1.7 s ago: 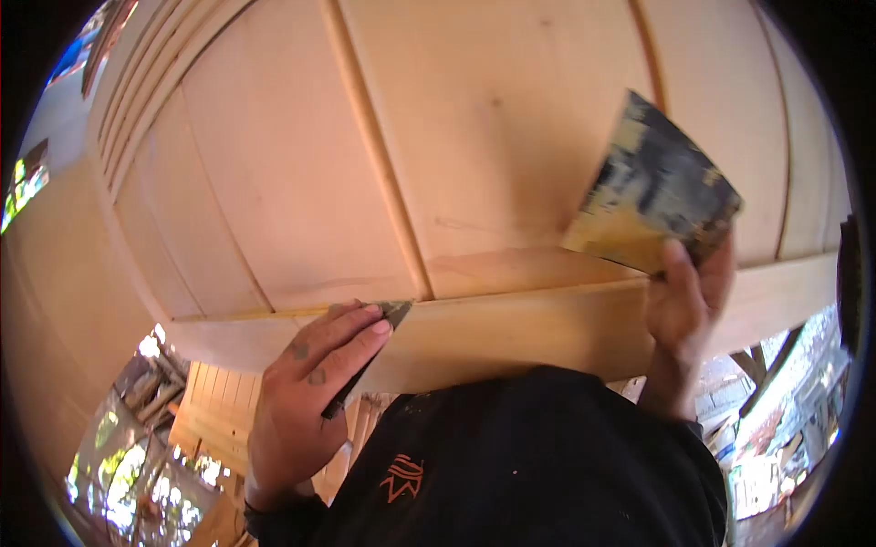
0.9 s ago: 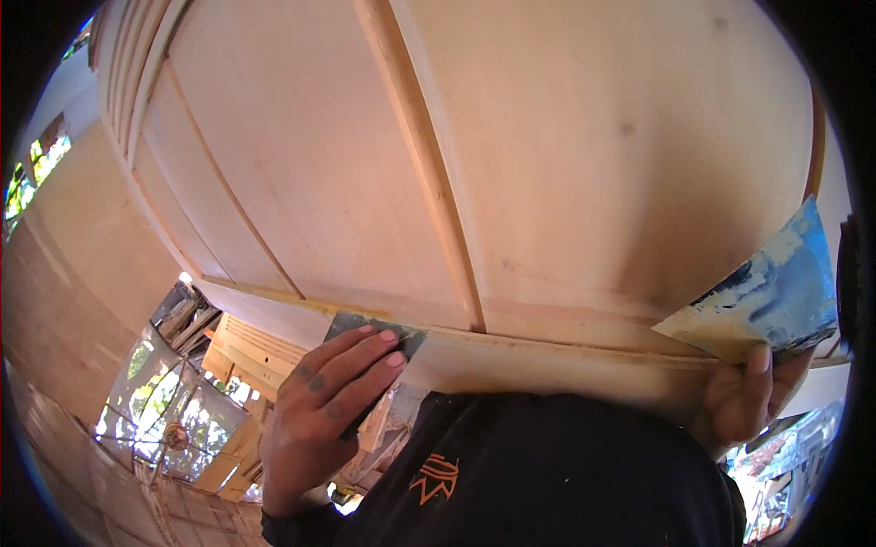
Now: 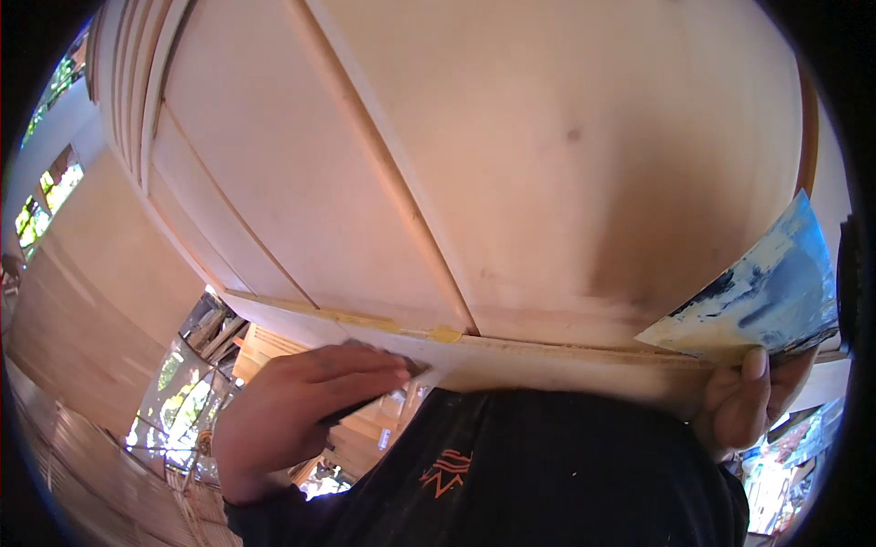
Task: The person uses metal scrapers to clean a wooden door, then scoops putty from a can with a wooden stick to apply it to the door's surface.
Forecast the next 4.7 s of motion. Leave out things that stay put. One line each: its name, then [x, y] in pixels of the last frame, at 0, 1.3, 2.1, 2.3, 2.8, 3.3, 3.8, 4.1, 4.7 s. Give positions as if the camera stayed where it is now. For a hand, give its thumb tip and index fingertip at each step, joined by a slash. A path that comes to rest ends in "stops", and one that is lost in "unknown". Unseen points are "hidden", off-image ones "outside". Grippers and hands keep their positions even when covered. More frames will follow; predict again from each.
large putty-smeared metal scraper: [760, 294] [739, 289] [763, 251] [769, 242] [619, 364] [537, 444] [549, 392] [628, 304] [645, 308]
small dark metal scraper: [376, 372] [386, 356] [377, 334] [363, 334] [342, 448] [292, 467] [373, 454] [387, 384] [434, 399]
left hand: [348, 404]/[401, 372] [403, 419]/[434, 387] [395, 405]/[408, 371] [380, 398]/[394, 366] [365, 458]/[365, 492] [324, 465]/[325, 503] [367, 466]/[432, 471] [384, 420]/[428, 396] [405, 415]/[456, 380]
right hand: [764, 365]/[800, 298] [754, 371]/[796, 266] [786, 332]/[817, 240] [790, 328]/[816, 239] [652, 433]/[699, 296] [571, 481]/[615, 432] [580, 438]/[646, 364] [648, 370]/[703, 275] [669, 368]/[721, 273]

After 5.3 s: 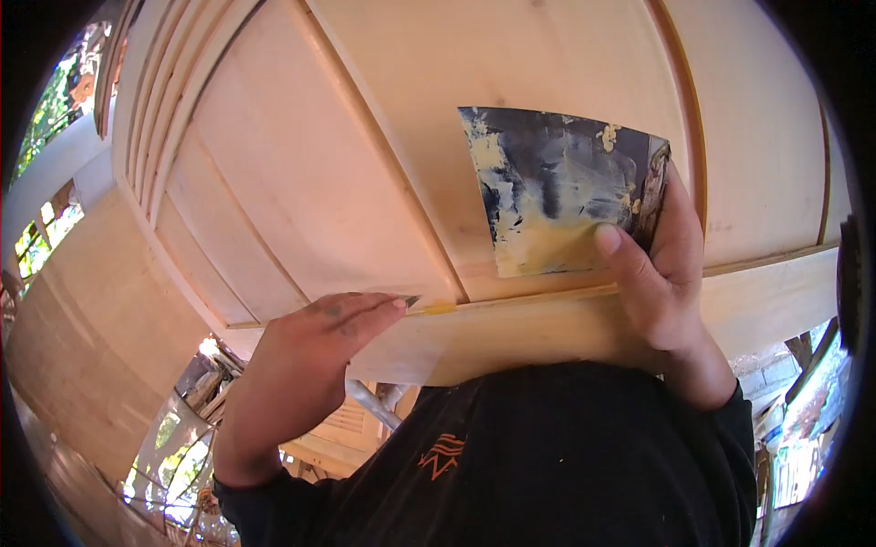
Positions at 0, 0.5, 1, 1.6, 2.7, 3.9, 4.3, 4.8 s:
large putty-smeared metal scraper: [568, 189] [478, 268] [486, 316] [521, 225] [564, 175] [552, 167] [547, 168] [511, 217]
small dark metal scraper: [394, 306] [347, 326] [306, 357] [343, 362] [394, 339] [359, 282] [368, 273] [302, 291]
left hand: [359, 345]/[394, 308] [354, 378]/[334, 341] [331, 367]/[315, 358] [345, 392]/[363, 346] [370, 348]/[421, 320] [379, 350]/[389, 323] [387, 342]/[405, 316] [300, 330]/[292, 265]
right hand: [607, 228]/[623, 143] [521, 294]/[517, 206] [533, 356]/[544, 279] [561, 269]/[577, 181] [607, 224]/[622, 138] [594, 210]/[617, 130] [587, 209]/[616, 127] [558, 248]/[561, 158]

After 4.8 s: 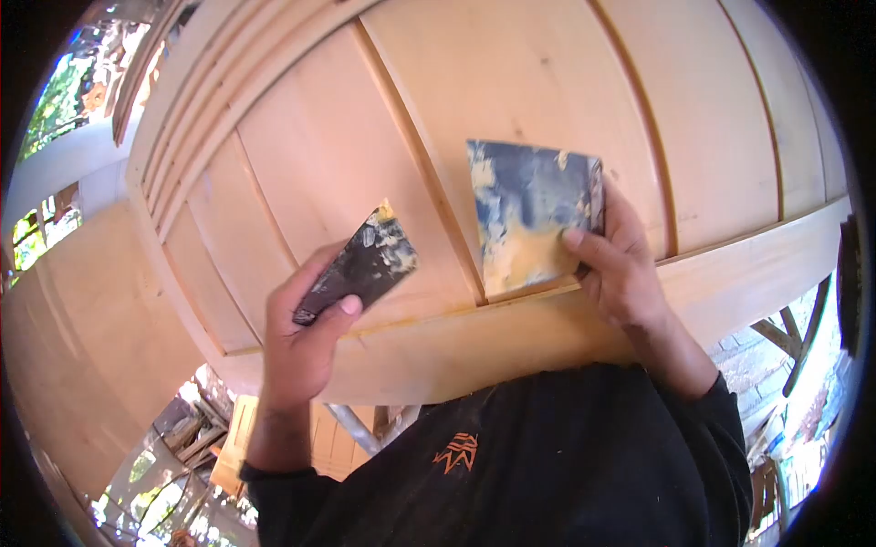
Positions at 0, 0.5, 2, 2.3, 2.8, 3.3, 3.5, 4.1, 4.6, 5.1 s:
large putty-smeared metal scraper: [534, 212] [581, 278] [820, 266] [822, 304] [814, 335] [811, 338] [813, 333] [812, 321] [808, 328] [817, 320]
small dark metal scraper: [361, 267] [430, 249] [816, 236] [823, 272] [816, 304] [813, 307] [814, 302] [811, 290] [807, 298] [811, 292]
yellow and brown putty can: hidden hidden hidden hidden [792, 150] [786, 127] stops
left hand: [356, 302]/[354, 245] [416, 285]/[454, 253] unknown
right hand: [570, 228]/[566, 170] [616, 313]/[603, 228] [822, 284]/[822, 266] [822, 323]/[824, 308] [814, 354]/[817, 336] [812, 355]/[816, 337] [814, 352]/[817, 335] [814, 339]/[817, 322] [810, 343]/[813, 328] [820, 340]/[822, 321]

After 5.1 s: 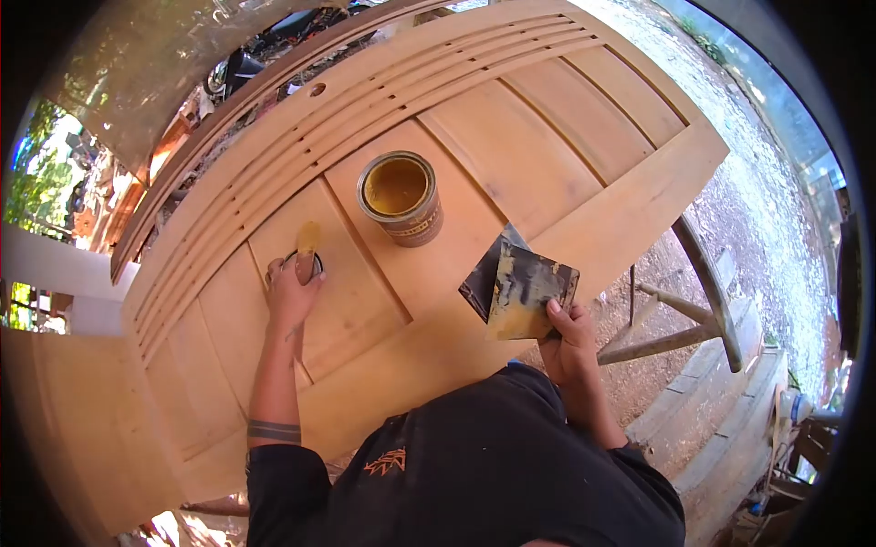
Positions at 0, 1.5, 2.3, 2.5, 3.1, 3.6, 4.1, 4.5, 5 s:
large putty-smeared metal scraper: [530, 293] [513, 274] [510, 240] [508, 238] [509, 229] [510, 213] [495, 202] [497, 206] [497, 210]
small dark metal scraper: [486, 280] [381, 296] [455, 303] [458, 297] [484, 295] [503, 267] [499, 245] [505, 243] [510, 245]
flat wooden stick with putty on its tip: [304, 284] [324, 345] [398, 339] [381, 335] [324, 319] [321, 198] [378, 140] [393, 135] [414, 166]
left hand: [323, 276]/[299, 262] [352, 331]/[339, 311] [433, 336]/[427, 316] [415, 328]/[409, 311] [327, 283]/[333, 278] [314, 233]/[283, 213] [366, 159]/[381, 141] [394, 142]/[386, 127] [416, 172]/[401, 156]
right hand: [554, 303]/[548, 287] [549, 279]/[533, 262] [500, 291]/[514, 251] [498, 290]/[511, 252] [506, 279]/[517, 249] [518, 252]/[518, 229] [510, 235]/[507, 210] [515, 235]/[509, 213] [520, 237]/[510, 214]

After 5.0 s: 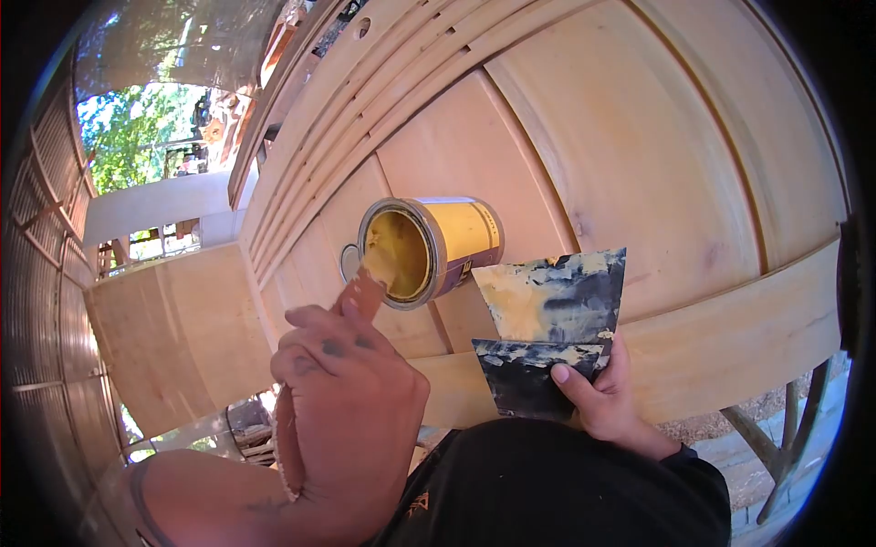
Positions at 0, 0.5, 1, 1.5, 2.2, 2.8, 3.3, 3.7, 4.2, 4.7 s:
large putty-smeared metal scraper: [553, 298] [548, 298] [550, 293] [548, 292] [568, 236] [579, 248] stops
small dark metal scraper: [534, 377] [531, 377] [532, 372] [525, 368] [539, 324] [549, 333] [551, 339] stops
flat wooden stick with putty on its tip: [335, 335] [324, 320] [323, 312] [303, 320] [309, 317] [321, 298] [335, 314] [350, 302] [335, 300] [330, 290]
left hand: [332, 354]/[314, 324] [315, 344]/[307, 314] [306, 349]/[319, 303] [279, 353]/[289, 322] [295, 350]/[305, 310] [305, 328]/[324, 296] [320, 343]/[344, 299] [337, 351]/[350, 308] [322, 352]/[336, 307] [304, 345]/[323, 297]
right hand: [558, 367]/[575, 308] [554, 365]/[569, 306] [553, 363]/[569, 311] [546, 359]/[562, 312] [559, 312]/[585, 257] [571, 325]/[596, 272] [572, 330]/[594, 278] stops

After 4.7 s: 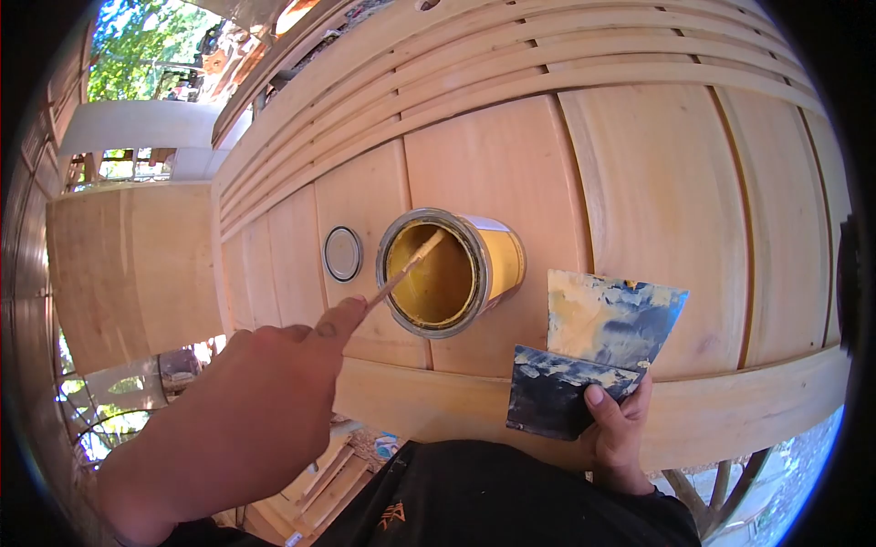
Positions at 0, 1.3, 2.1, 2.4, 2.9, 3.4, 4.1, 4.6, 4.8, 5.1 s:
large putty-smeared metal scraper: [613, 320] [620, 323] [619, 325] [629, 324] [647, 317] [651, 317] [645, 330] [655, 340] [651, 325] [643, 327]
small dark metal scraper: [565, 392] [568, 395] [568, 395] [575, 392] [588, 379] [584, 370] [571, 379] [583, 380] [576, 370] [568, 374]
flat wooden stick with putty on its tip: [363, 309] [311, 328] [414, 168] [450, 170] [359, 172] [328, 239] [291, 240] [353, 223] [354, 225] [360, 251]
left hand: [321, 373]/[348, 312] [331, 334]/[358, 282] [419, 311]/[418, 308] [455, 308]/[453, 298] [391, 236]/[386, 239] [288, 225]/[304, 225] [278, 249]/[298, 226] [334, 212]/[345, 211] [340, 220]/[342, 221] [334, 240]/[349, 245]
right hand: [592, 390]/[617, 346] [596, 392]/[621, 346] [595, 393]/[623, 349] [600, 392]/[630, 348] [613, 381]/[650, 346] [610, 377]/[645, 346] [597, 389]/[637, 353] [607, 393]/[647, 364] [603, 380]/[643, 351] [597, 386]/[638, 350]

